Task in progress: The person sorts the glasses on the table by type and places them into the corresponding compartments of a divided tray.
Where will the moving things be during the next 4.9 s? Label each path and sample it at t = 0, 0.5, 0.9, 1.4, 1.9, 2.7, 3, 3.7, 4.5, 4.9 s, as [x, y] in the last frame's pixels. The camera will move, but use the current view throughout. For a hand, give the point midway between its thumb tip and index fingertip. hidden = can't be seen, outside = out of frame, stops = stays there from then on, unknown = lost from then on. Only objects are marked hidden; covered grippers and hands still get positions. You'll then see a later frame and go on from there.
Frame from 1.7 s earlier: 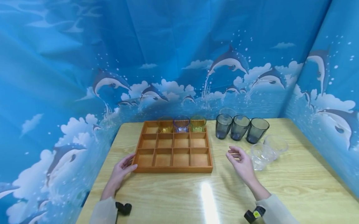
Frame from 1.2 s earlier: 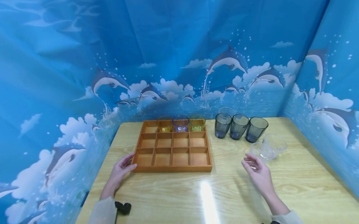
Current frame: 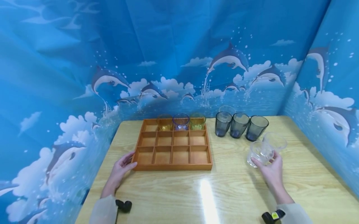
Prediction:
clear glass: [259, 154] [259, 153] [251, 153] [237, 146] [218, 136] [202, 132] [201, 134] [199, 135] stops
right hand: [263, 154] [262, 152] [254, 150] [239, 145] [219, 134] [203, 130] [202, 131] [202, 135] [221, 139] [228, 144]

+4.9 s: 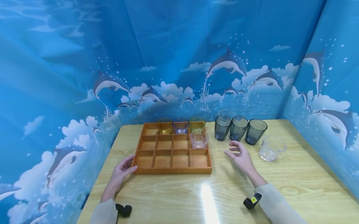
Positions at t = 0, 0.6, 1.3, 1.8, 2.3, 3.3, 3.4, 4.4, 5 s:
clear glass: [272, 149] [272, 149] [272, 149] [272, 148] [271, 148] [262, 148] [261, 148] [235, 146] [229, 145]
right hand: [228, 147] [247, 154] [275, 156] [279, 149] [276, 146] [267, 146] [265, 146] [241, 145] [235, 144]

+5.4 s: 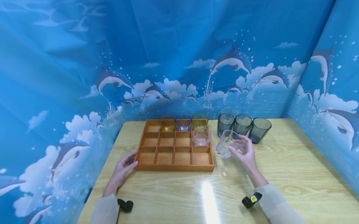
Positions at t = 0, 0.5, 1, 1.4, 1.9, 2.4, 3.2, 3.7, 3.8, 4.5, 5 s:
clear glass: [228, 144] [224, 143] [208, 142] [195, 140] [185, 136] [181, 133] [181, 136] stops
right hand: [235, 142] [230, 141] [214, 140] [199, 138] [187, 134] [182, 135] [181, 138] [186, 138] [186, 139] [203, 142] [215, 142]

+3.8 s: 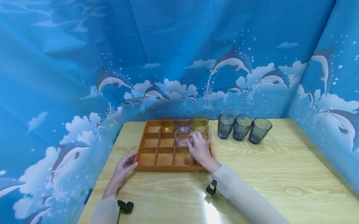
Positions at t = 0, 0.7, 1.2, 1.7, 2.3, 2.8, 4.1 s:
right hand: [187, 140] [203, 143] [215, 143] [230, 143] [248, 140] [260, 135] [263, 125]

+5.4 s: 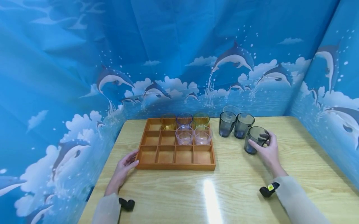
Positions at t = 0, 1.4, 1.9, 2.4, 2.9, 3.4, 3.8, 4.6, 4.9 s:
dark gray glass: [256, 140] [224, 141] [211, 143] [207, 148] stops
right hand: [258, 135] [226, 137] [213, 140] [208, 145] [206, 148] [210, 147] [221, 143] [249, 127] [251, 123]

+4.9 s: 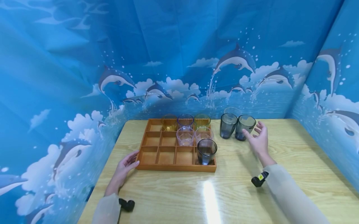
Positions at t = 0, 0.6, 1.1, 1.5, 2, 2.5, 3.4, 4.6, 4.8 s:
dark gray glass: [245, 127] [245, 128] [245, 128] [244, 133] [241, 140] [235, 148] [216, 170] [179, 152] [179, 152]
right hand: [252, 125] [249, 122] [248, 122] [247, 127] [243, 135] [237, 144] [217, 167] [178, 151] [178, 152]

